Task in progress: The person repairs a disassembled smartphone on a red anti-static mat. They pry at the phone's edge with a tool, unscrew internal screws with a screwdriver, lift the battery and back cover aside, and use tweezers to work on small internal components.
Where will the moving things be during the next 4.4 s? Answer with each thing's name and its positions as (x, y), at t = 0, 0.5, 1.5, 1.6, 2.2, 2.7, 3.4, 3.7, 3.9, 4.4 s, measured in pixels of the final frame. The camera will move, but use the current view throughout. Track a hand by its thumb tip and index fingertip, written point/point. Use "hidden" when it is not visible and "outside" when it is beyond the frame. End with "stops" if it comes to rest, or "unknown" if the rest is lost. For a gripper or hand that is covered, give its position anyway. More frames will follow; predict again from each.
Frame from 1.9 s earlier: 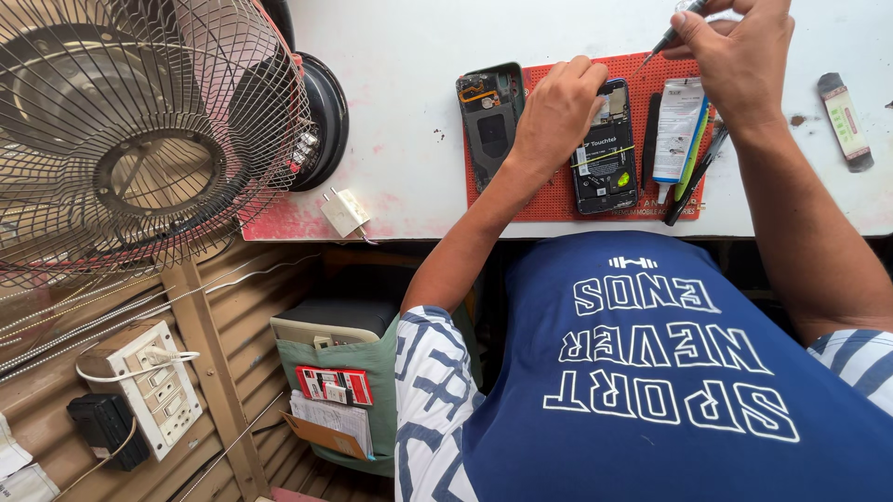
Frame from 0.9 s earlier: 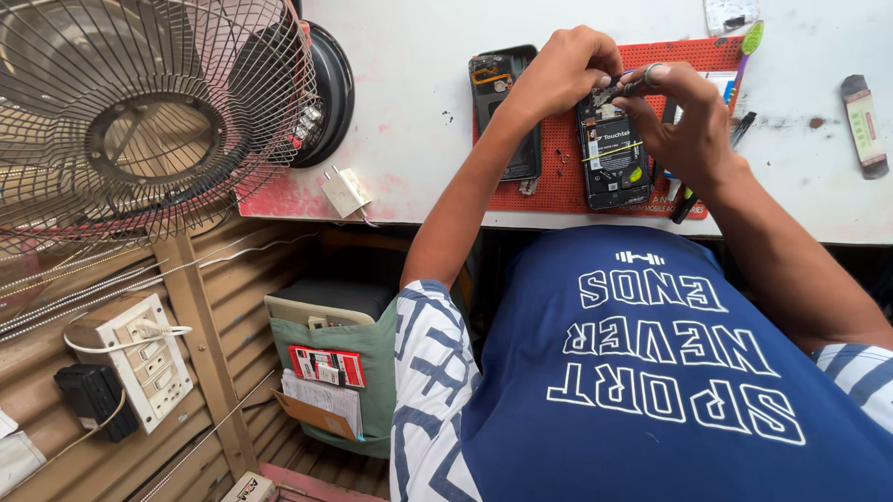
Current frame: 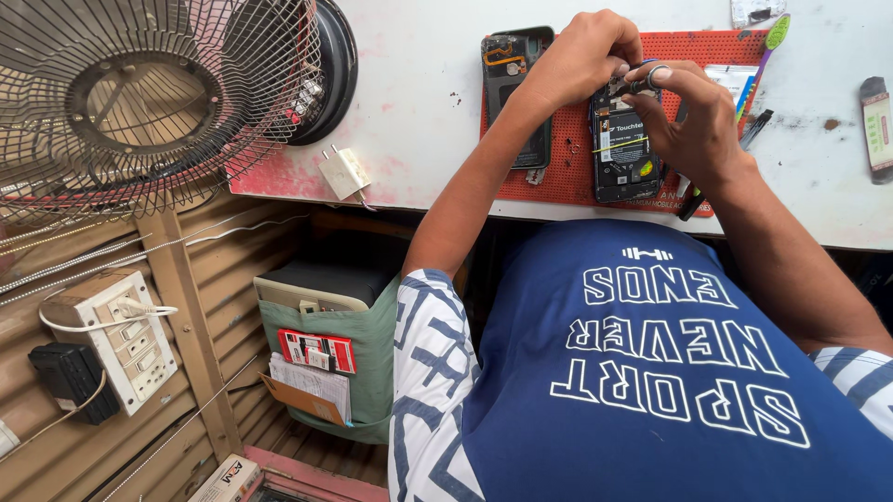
dark precision screwdriver: (638, 77) (629, 89) (650, 60) (673, 44) outside (708, 21) (720, 33) stops
black motherboard cover bracket: hidden hidden (625, 53) (623, 46) outside (608, 17) stops
left hand: (627, 66)/(636, 53) (629, 65)/(638, 53) (620, 53)/(627, 39) (612, 45)/(620, 30) outside outside (493, 83)/(463, 62) (508, 96)/(476, 83) (519, 100)/(473, 92) (518, 99)/(473, 95)
right hand: (622, 95)/(657, 69) (621, 107)/(641, 90) (653, 59)/(688, 43) (680, 36)/(729, 18) outside outside (554, 52)/(550, 34) (551, 62)/(545, 31) (548, 67)/(542, 34) (492, 39)/(484, 23)

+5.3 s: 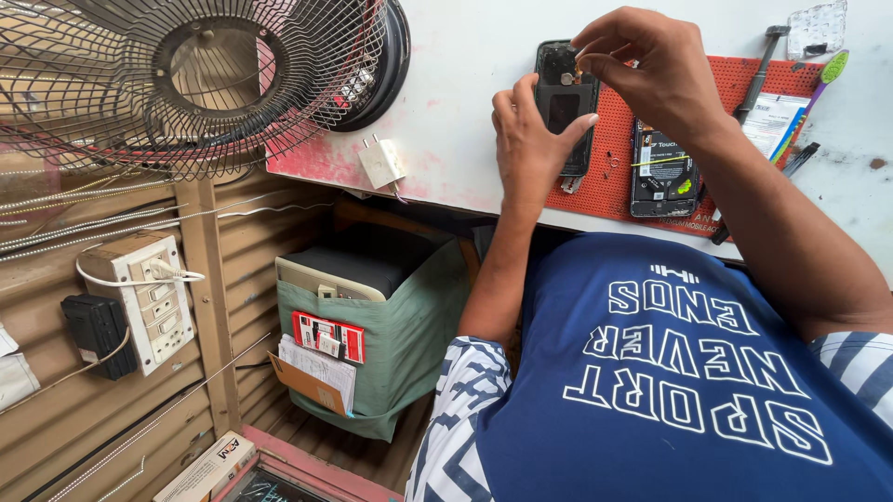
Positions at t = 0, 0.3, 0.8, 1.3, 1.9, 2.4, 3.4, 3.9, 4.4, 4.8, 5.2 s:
blue phone back cover with dark inside: (565, 109) (569, 96) (579, 86) (670, 128) (683, 142) (662, 141) (655, 152) (651, 159) (648, 158) stops
small orange flex cable: (578, 70) (584, 61) (594, 42) hidden hidden hidden (715, 82) (700, 101) (694, 102) stops
left hand: (599, 117)/(532, 76) (603, 106)/(538, 61) (581, 106)/(561, 72) (656, 142)/(663, 122) (688, 173)/(647, 96) (683, 168)/(641, 105) (674, 176)/(638, 121) (672, 190)/(636, 126) (671, 189)/(631, 124) stops
right hand: (587, 62)/(583, 48) (597, 53)/(594, 42) (613, 44)/(611, 30) (726, 108)/(744, 66) (713, 147)/(741, 110) (740, 109)/(746, 89) (706, 118)/(703, 107) (698, 128)/(692, 114) (698, 123)/(693, 116) (698, 118)/(696, 110) (702, 127)/(693, 116)

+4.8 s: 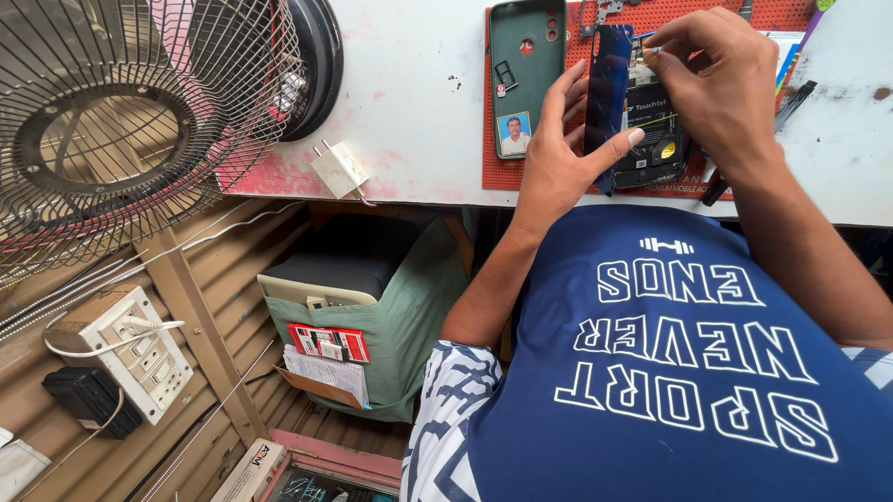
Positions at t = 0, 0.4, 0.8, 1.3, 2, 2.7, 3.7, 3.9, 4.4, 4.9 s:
blue phone back cover with dark inside: (607, 106) (607, 108) (608, 122) stops
left hand: (635, 136)/(581, 66) (635, 141)/(582, 71) (635, 154)/(584, 85) stops
right hand: (661, 54)/(657, 46) (667, 62)/(656, 52) (668, 65)/(654, 53) (674, 72)/(661, 65) (667, 70)/(660, 62) (672, 63)/(672, 67) (678, 91)/(686, 81) (674, 87)/(685, 78) stops

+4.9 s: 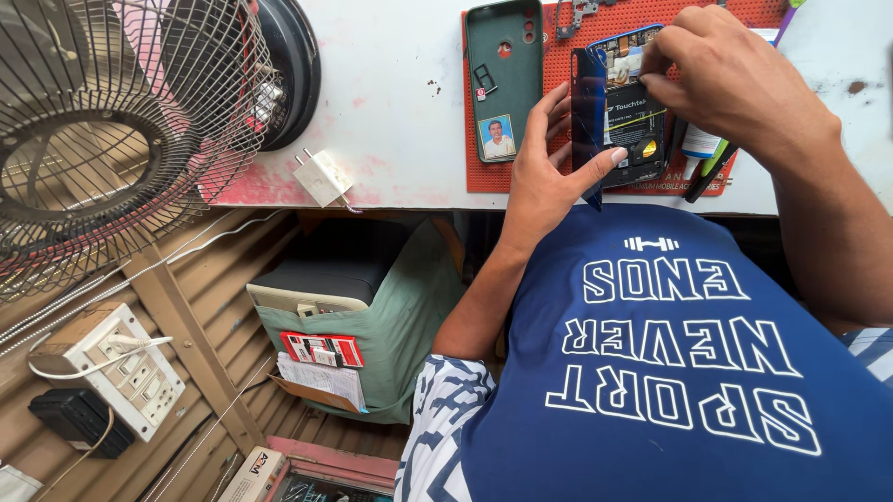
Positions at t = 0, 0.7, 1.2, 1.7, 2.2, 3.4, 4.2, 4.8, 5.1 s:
blue phone back cover with dark inside: (587, 125) (589, 125) (587, 126) (599, 116) (601, 118) (613, 128) (644, 130) (649, 104) (657, 105)
left hand: (620, 155)/(564, 85) (620, 156)/(566, 85) (622, 157)/(565, 85) (636, 152)/(573, 73) (634, 151)/(574, 77) (653, 170)/(575, 81) (610, 148)/(608, 109) (631, 131)/(620, 92) (600, 112)/(597, 89)
right hand: (648, 77)/(664, 67) (645, 79)/(662, 73) (664, 79)/(668, 67) (642, 34)/(649, 34) (637, 53)/(642, 38) (638, 70)/(637, 53) (662, 48)/(651, 43) (619, 163)/(678, 72) (631, 147)/(670, 69)

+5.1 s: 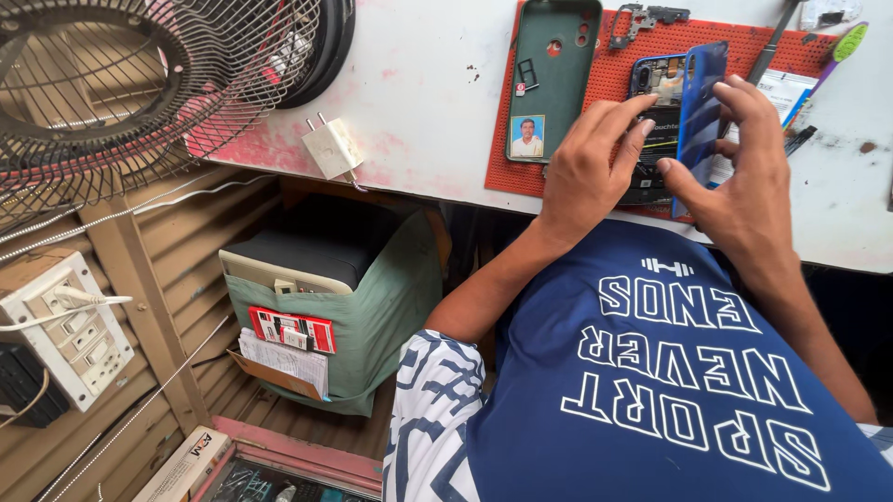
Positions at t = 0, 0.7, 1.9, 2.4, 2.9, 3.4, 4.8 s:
left hand: (646, 126)/(647, 103) (650, 120)/(671, 77) (657, 119)/(666, 78) (656, 115)/(663, 79) (663, 113)/(667, 76) (662, 113)/(662, 72) (641, 122)/(650, 86)
right hand: (664, 165)/(719, 95) (669, 167)/(721, 101) (674, 175)/(726, 105) (674, 175)/(724, 106) (675, 177)/(724, 105) (678, 178)/(730, 107) (667, 171)/(718, 106)

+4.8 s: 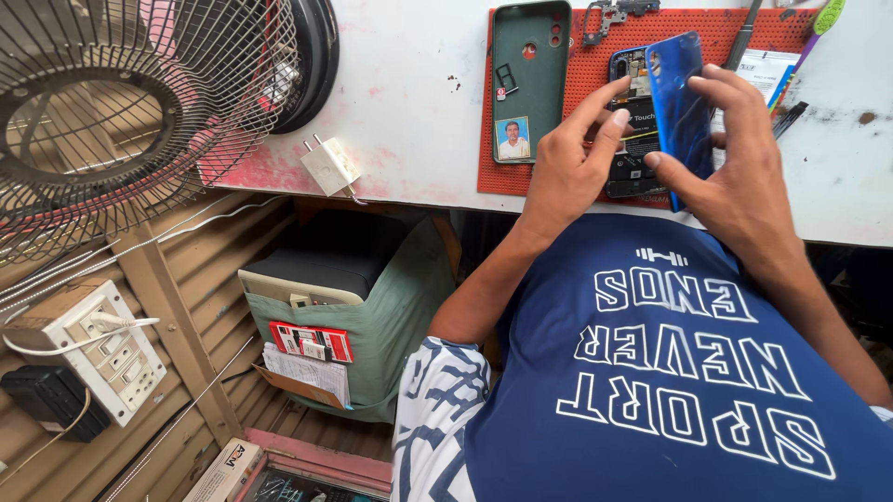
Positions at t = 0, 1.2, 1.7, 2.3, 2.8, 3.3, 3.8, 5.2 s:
black motherboard cover bracket: (615, 13) (619, 14) (645, 23) (652, 57) (655, 56) (659, 56) (658, 57) (669, 57)
blue phone back cover with dark inside: (681, 119) (733, 64) (741, 63) (729, 54) (731, 55) (731, 53) (727, 56) (712, 63)
left hand: (620, 115)/(626, 78) (594, 31)/(591, 16) (613, 23)/(615, 12) (623, 50)/(622, 45) (625, 70)/(626, 42) (613, 86)/(628, 51) (604, 101)/(626, 56) (634, 92)/(648, 58)
right hand: (652, 161)/(696, 91) (739, 81)/(754, 24) (749, 82)/(765, 31) (733, 101)/(752, 48) (735, 98)/(756, 44) (734, 95)/(758, 41) (727, 104)/(752, 46) (712, 112)/(732, 62)

